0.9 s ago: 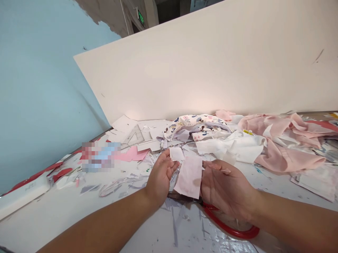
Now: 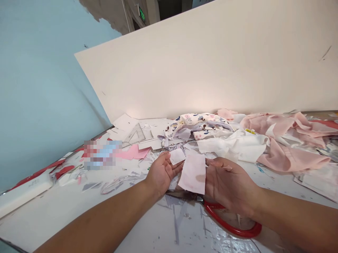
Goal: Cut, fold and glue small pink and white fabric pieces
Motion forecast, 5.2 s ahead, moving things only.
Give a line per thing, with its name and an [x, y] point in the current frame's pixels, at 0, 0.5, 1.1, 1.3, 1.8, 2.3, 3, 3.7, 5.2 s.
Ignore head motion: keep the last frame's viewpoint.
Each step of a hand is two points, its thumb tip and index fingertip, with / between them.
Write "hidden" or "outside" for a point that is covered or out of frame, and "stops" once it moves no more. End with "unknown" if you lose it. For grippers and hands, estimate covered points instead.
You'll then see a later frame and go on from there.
pale pink fabric rectangle: [193, 172] [194, 170] [190, 174] [189, 174] [190, 174] [192, 175] [196, 175] [200, 191] [200, 195]
left hand: [172, 154]/[176, 150] [172, 154]/[179, 149] [173, 155]/[179, 149] [175, 156]/[181, 149] [183, 162]/[184, 148] [192, 172]/[182, 152] [181, 161]/[185, 149] [185, 168]/[193, 169] [180, 167]/[184, 170]
right hand: [207, 162]/[184, 152] [208, 160]/[186, 149] [204, 168]/[184, 150] [203, 168]/[184, 148] [203, 168]/[185, 149] [201, 171]/[184, 155] [203, 162]/[183, 158] [195, 170]/[182, 164] [189, 187]/[185, 177]

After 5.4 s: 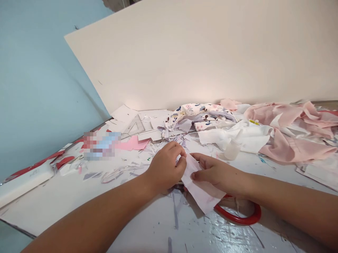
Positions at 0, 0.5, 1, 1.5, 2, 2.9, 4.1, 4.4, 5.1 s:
pale pink fabric rectangle: [201, 185] [200, 181] [204, 177] [195, 152] [196, 155] [194, 151] stops
left hand: [180, 157]/[184, 159] [182, 152]/[185, 151] [189, 162]/[186, 146] [185, 149]/[179, 148] [190, 158]/[182, 150] [193, 159]/[182, 147] [191, 159]/[182, 146] [189, 159]/[180, 147] [186, 157]/[180, 147]
right hand: [191, 176]/[186, 166] [193, 176]/[184, 161] [197, 171]/[192, 159] [199, 149]/[203, 140] [196, 154]/[203, 142] [195, 157]/[200, 144] [196, 156]/[204, 139] [196, 154]/[203, 139] [198, 149]/[206, 137]

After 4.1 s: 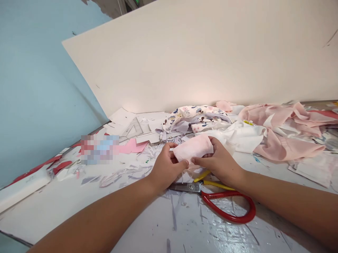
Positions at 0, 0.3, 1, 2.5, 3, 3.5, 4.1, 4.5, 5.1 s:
pale pink fabric rectangle: [192, 150] [192, 150] [193, 152] [181, 148] [175, 151] [167, 153] [171, 156] [171, 162] [171, 162]
scissors with red and yellow handles: [208, 192] [208, 192] [208, 192] [208, 192] [206, 190] [220, 182] [214, 155] [219, 153] [222, 152]
left hand: [187, 160]/[179, 148] [186, 161]/[177, 149] [183, 159]/[177, 149] [172, 144]/[170, 142] [169, 141]/[165, 137] [167, 143]/[161, 136] [172, 145]/[165, 138] [171, 150]/[168, 138] [171, 151]/[169, 139]
right hand: [192, 157]/[200, 140] [193, 155]/[199, 141] [194, 151]/[202, 139] [216, 183]/[211, 180] [231, 196]/[220, 195] [242, 180]/[240, 181] [223, 157]/[223, 156] [241, 154]/[233, 152] [246, 150]/[237, 148]

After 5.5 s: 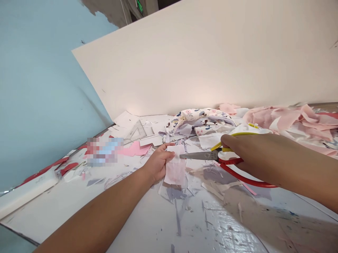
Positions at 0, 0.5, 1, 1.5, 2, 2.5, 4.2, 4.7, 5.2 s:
pale pink fabric rectangle: [175, 165] [177, 167] [178, 167] [179, 170] [181, 170] [180, 173] [178, 175] [171, 155] [168, 153]
scissors with red and yellow handles: [223, 157] [217, 158] [217, 155] [218, 160] [220, 162] [221, 164] hidden hidden [204, 177]
left hand: [176, 155]/[175, 144] [175, 157]/[177, 145] [173, 158]/[177, 146] [172, 162]/[178, 147] [173, 161]/[179, 149] [175, 161]/[180, 149] [176, 168]/[182, 151] [166, 153]/[164, 144] [164, 152]/[160, 142]
right hand: [249, 157]/[237, 155] [237, 157]/[229, 155] [236, 157]/[228, 154] [241, 160]/[231, 157] [245, 160]/[234, 159] [245, 161]/[233, 160] unknown

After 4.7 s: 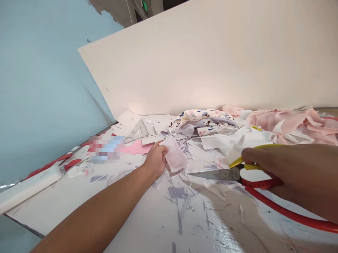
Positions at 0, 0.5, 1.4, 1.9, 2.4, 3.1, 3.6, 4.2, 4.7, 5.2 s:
pale pink fabric rectangle: [173, 155] [171, 152] [177, 155] [195, 158] [201, 158] [201, 160] [200, 158] [202, 155] [202, 156] [199, 157]
scissors with red and yellow handles: hidden [208, 177] [202, 167] [206, 175] stops
left hand: [169, 153]/[167, 143] [167, 151]/[163, 141] [173, 153]/[168, 140] [180, 152]/[177, 147] [185, 158]/[181, 149] [181, 157]/[177, 148] [183, 157]/[179, 148] [188, 158]/[178, 147] [188, 161]/[180, 148] [190, 163]/[182, 147]

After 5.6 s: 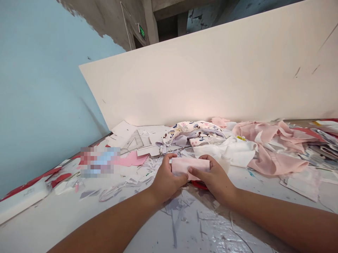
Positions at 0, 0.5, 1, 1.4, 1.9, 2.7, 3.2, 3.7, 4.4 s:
pale pink fabric rectangle: [190, 167] [190, 168] [191, 170] [190, 168] [171, 149] [169, 142] [158, 139] [169, 145] [172, 150]
scissors with red and yellow handles: [196, 183] [196, 183] [196, 183] [196, 183] [195, 180] [197, 162] [201, 180] [198, 175] [197, 178]
left hand: [186, 173]/[176, 157] [187, 174]/[177, 157] [184, 171]/[177, 158] [184, 172]/[184, 166] [167, 155]/[166, 152] [167, 151]/[162, 149] [158, 147]/[154, 143] [167, 155]/[160, 154] [169, 157]/[160, 159]
right hand: [189, 165]/[198, 162] [189, 166]/[198, 165] [191, 165]/[199, 162] [193, 163]/[199, 158] [211, 182]/[199, 179] [193, 174]/[199, 167] [197, 199]/[201, 186] [192, 193]/[197, 176] [190, 194]/[195, 178]

